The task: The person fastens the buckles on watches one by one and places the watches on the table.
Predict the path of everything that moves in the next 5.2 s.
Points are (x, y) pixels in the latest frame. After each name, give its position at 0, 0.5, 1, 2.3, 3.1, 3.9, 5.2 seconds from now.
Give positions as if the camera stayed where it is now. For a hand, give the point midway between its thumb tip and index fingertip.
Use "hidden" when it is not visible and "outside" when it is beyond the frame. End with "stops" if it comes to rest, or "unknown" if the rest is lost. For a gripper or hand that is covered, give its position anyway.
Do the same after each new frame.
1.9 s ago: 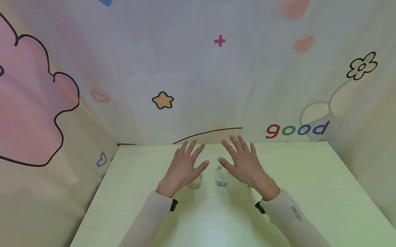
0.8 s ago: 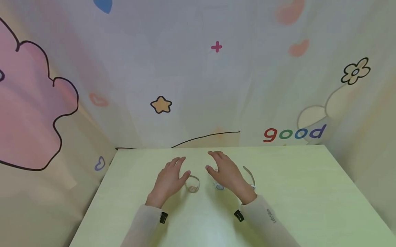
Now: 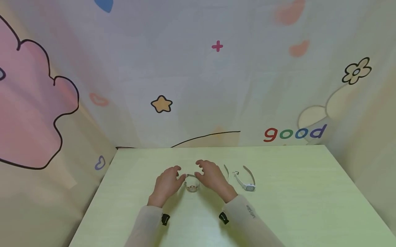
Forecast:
round rose-gold watch with white strap: (192, 185) (192, 185) (191, 185) (191, 182) (196, 177) (199, 173) (203, 172)
left hand: (187, 169) (186, 175) (186, 178) (188, 172) (192, 164) (197, 162) (201, 159)
right hand: (198, 165) (196, 170) (198, 173) (199, 168) (201, 162) (207, 159) (210, 162)

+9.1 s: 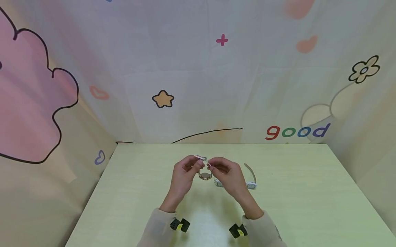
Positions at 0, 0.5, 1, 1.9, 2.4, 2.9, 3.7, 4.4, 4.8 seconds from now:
left hand: (205, 158) (206, 159) (206, 158) (205, 157) (208, 160) (210, 163) (210, 163) (211, 164) (211, 167)

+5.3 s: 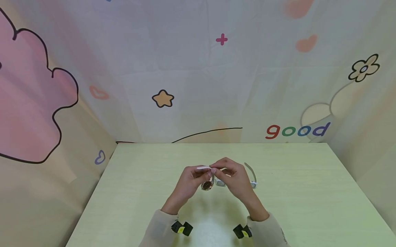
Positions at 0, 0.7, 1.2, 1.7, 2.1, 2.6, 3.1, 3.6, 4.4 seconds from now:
round rose-gold watch with white strap: (208, 180) (211, 179) (211, 176) (211, 174) (211, 173) (211, 173) (206, 178) stops

